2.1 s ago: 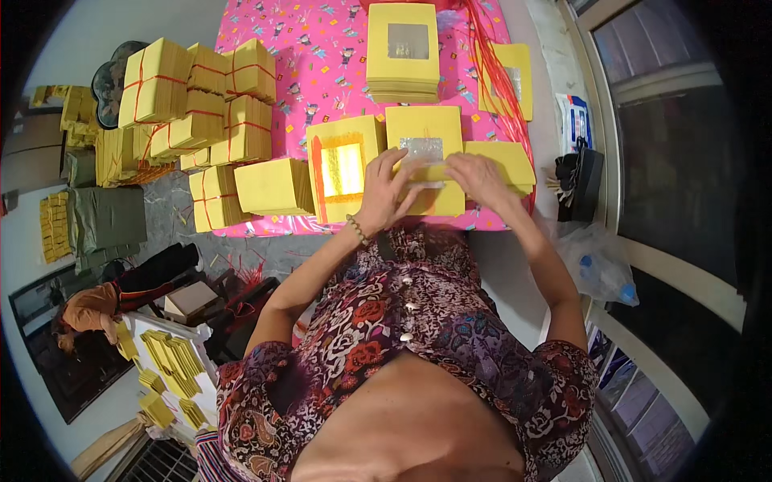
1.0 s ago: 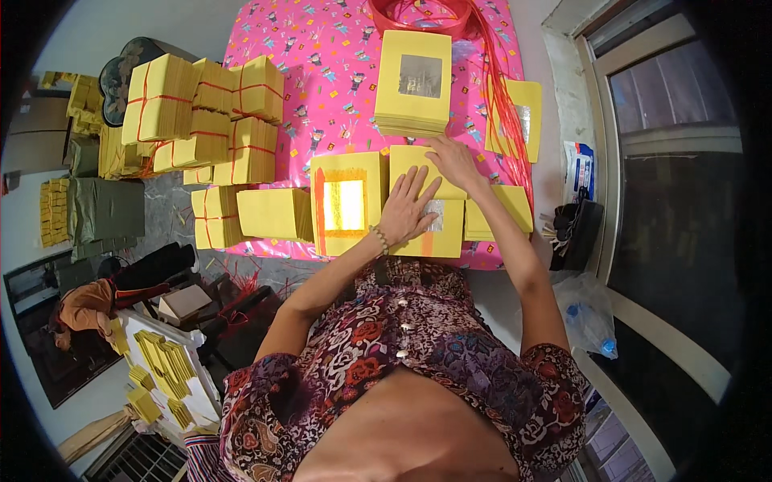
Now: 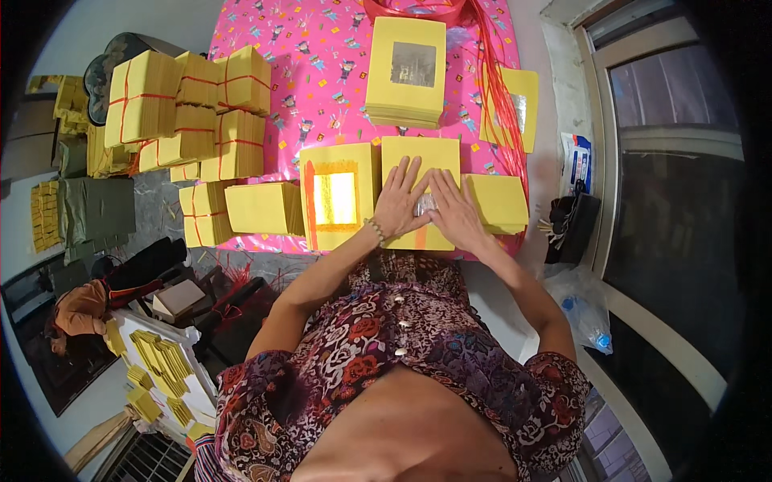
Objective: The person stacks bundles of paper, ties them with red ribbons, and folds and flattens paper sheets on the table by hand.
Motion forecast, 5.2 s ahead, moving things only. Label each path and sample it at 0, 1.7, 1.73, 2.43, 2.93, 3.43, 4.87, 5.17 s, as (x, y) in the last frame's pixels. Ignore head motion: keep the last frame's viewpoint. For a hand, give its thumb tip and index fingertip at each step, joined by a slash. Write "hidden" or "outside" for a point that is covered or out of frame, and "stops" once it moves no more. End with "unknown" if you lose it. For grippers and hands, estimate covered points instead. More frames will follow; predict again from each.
folded yellow paper sheet: (425, 163) (473, 170) (477, 174) (476, 196) hidden hidden hidden hidden
stack of folded yellow paper: (496, 202) (496, 202) (496, 202) (473, 203) (491, 192) (459, 161) (413, 209) (426, 206)
left hand: (433, 213)/(431, 169) (460, 177)/(467, 144) (466, 181)/(472, 146) (469, 205)/(469, 168) (480, 201)/(483, 161) (445, 196)/(441, 128) (411, 235)/(392, 186) (419, 229)/(395, 189)
right hand: (433, 212)/(433, 178) (472, 188)/(464, 189) (478, 192)/(470, 193) (479, 213)/(476, 212) (487, 198)/(502, 197) (457, 201)/(491, 168) (423, 245)/(454, 178) (438, 233)/(462, 174)

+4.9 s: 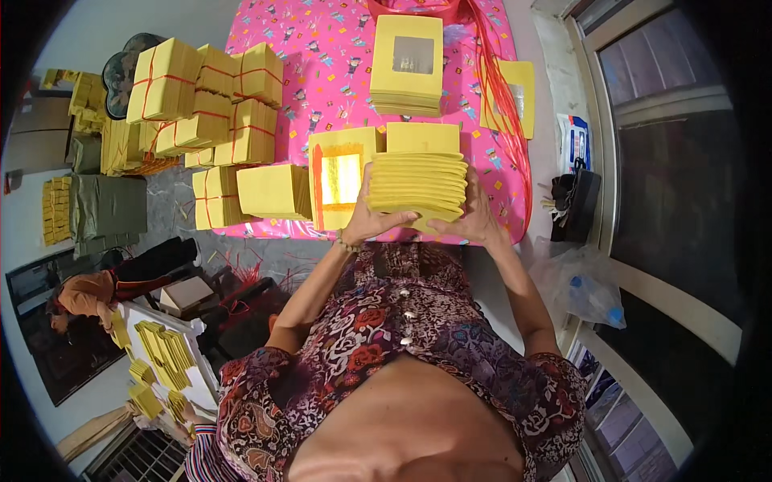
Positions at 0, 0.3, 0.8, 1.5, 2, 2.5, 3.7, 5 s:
stack of folded yellow paper: (417, 188) (430, 186) (426, 191) (423, 171) (421, 174) (427, 171) (436, 207) (428, 201)
stack of folded yellow paper: (273, 192) (273, 192) (273, 192) (273, 192) (273, 192) (284, 192) (415, 165) (424, 161)
left hand: (416, 216)/(396, 170) (424, 214)/(399, 174) (426, 219)/(406, 179) (428, 172)/(408, 161) (282, 194)/(266, 209) (285, 189)/(288, 192) (406, 172)/(407, 158) (388, 154)/(404, 151)
right hand: (428, 225)/(456, 157) (442, 208)/(463, 154) (450, 193)/(462, 160) (438, 176)/(453, 143) (440, 175)/(446, 146) (445, 174)/(451, 145) (441, 173)/(448, 141) (442, 178)/(462, 140)

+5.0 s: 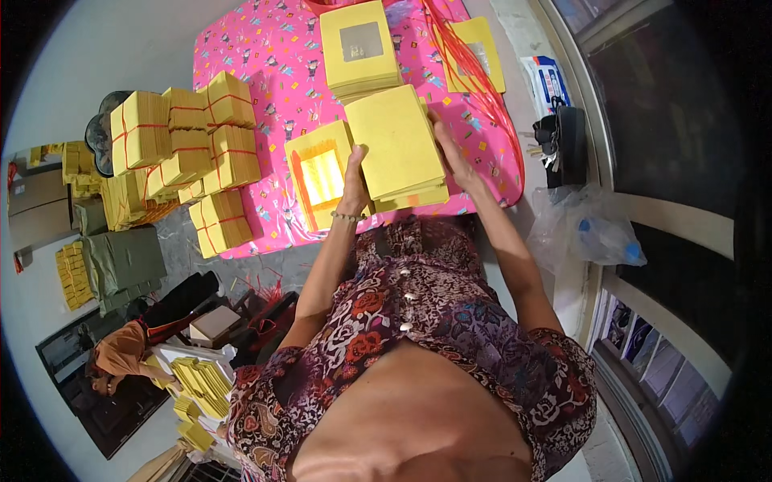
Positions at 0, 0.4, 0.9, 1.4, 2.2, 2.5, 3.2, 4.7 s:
stack of folded yellow paper: (408, 181) (409, 188) (412, 175) hidden hidden (414, 178) (418, 177) (394, 167)
stack of folded yellow paper: (394, 142) (391, 146) (382, 149) (391, 153) (400, 152) (399, 152) (409, 156) (394, 177)
red ribbon strand: hidden hidden hidden (455, 54) (386, 131) (397, 142) (407, 153) (396, 184)
left hand: (358, 144)/(377, 138) (358, 153)/(380, 145) (352, 159)/(374, 150) (386, 176)/(365, 132) (364, 143)/(374, 133) (364, 146)/(371, 137) (349, 165)/(364, 166) (355, 155)/(367, 146)
right hand: (419, 154)/(431, 111) (422, 150)/(418, 128) (463, 111)/(459, 114) (473, 54)/(459, 53) (387, 134)/(379, 142) (446, 124)/(437, 129) (442, 139)/(441, 151) (437, 127)/(427, 135)

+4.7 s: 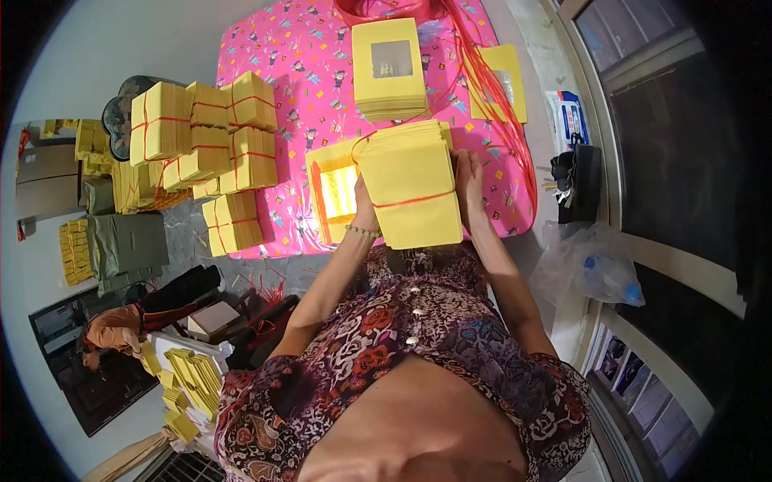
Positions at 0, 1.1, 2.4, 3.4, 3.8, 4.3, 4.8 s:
stack of folded yellow paper: (411, 183) (416, 171) (418, 175) (414, 178) (411, 182) (410, 182) (418, 144)
stack of folded yellow paper: (411, 193) (411, 163) (417, 165) (414, 169) (411, 172) (410, 175) (414, 166)
red ribbon strand: (414, 200) (399, 140) (425, 152) (413, 168) (412, 172) (410, 175) (420, 144)
left hand: (376, 167)/(389, 160) (395, 160)/(397, 153) (406, 174)/(415, 167) (400, 168)/(403, 169) (352, 117)/(362, 120) (374, 139)/(375, 146) (351, 126)/(359, 127)
right hand: (459, 149)/(449, 156) (416, 139)/(411, 134) (441, 128)/(445, 136) (459, 221)/(454, 225) (450, 205)/(446, 207) (452, 208)/(451, 201) (489, 150)/(481, 152)

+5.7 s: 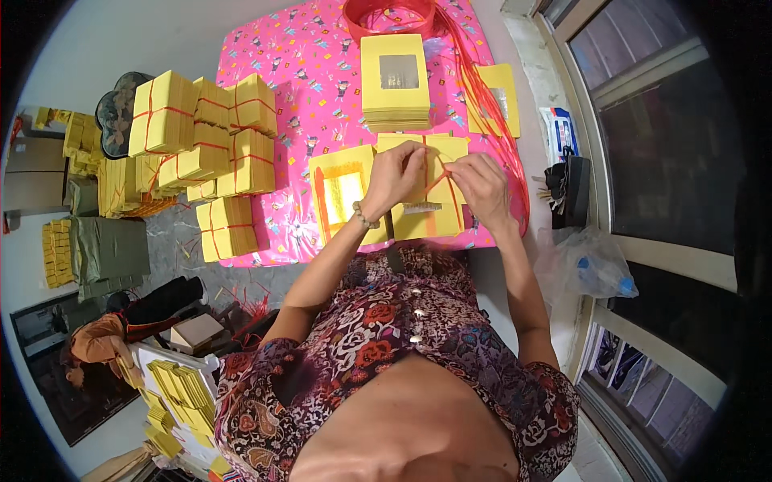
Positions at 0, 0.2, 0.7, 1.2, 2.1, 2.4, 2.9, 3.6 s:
red ribbon strand: (428, 178) (430, 171) (446, 145) (455, 167) (425, 166) (429, 164) (424, 177) (424, 177)
left hand: (421, 151)/(424, 152) (427, 147)/(432, 148) (460, 158)/(460, 166) (450, 164)/(462, 156) (438, 167)/(443, 163) (442, 162)/(440, 163) (458, 162)/(453, 155) (458, 167)/(450, 166)
right hand: (451, 176)/(455, 172) (454, 173)/(458, 170) (470, 160)/(475, 160) (467, 155)/(457, 149) (466, 164)/(472, 164) (468, 163)/(474, 164) (460, 159)/(471, 160) (465, 173)/(467, 171)

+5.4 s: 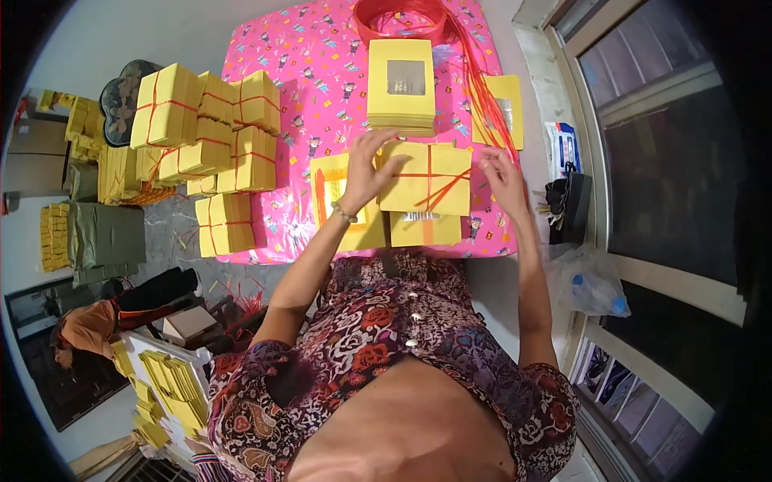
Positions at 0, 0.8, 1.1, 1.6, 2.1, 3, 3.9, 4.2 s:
stack of folded yellow paper: (425, 181) (429, 154) (427, 158) stops
left hand: (409, 163)/(407, 145) (404, 203)/(391, 175) (401, 208)/(391, 185) (404, 192)/(386, 173) (405, 187)/(381, 154) (399, 179)/(371, 155) (406, 175)/(395, 164) (400, 172)/(389, 163)
right hand: (478, 164)/(477, 156) (471, 201)/(479, 187) (429, 215)/(428, 205) (414, 210)/(415, 204) (411, 207)/(409, 202) (463, 192)/(475, 178) (454, 194)/(459, 178) (449, 192)/(458, 178)

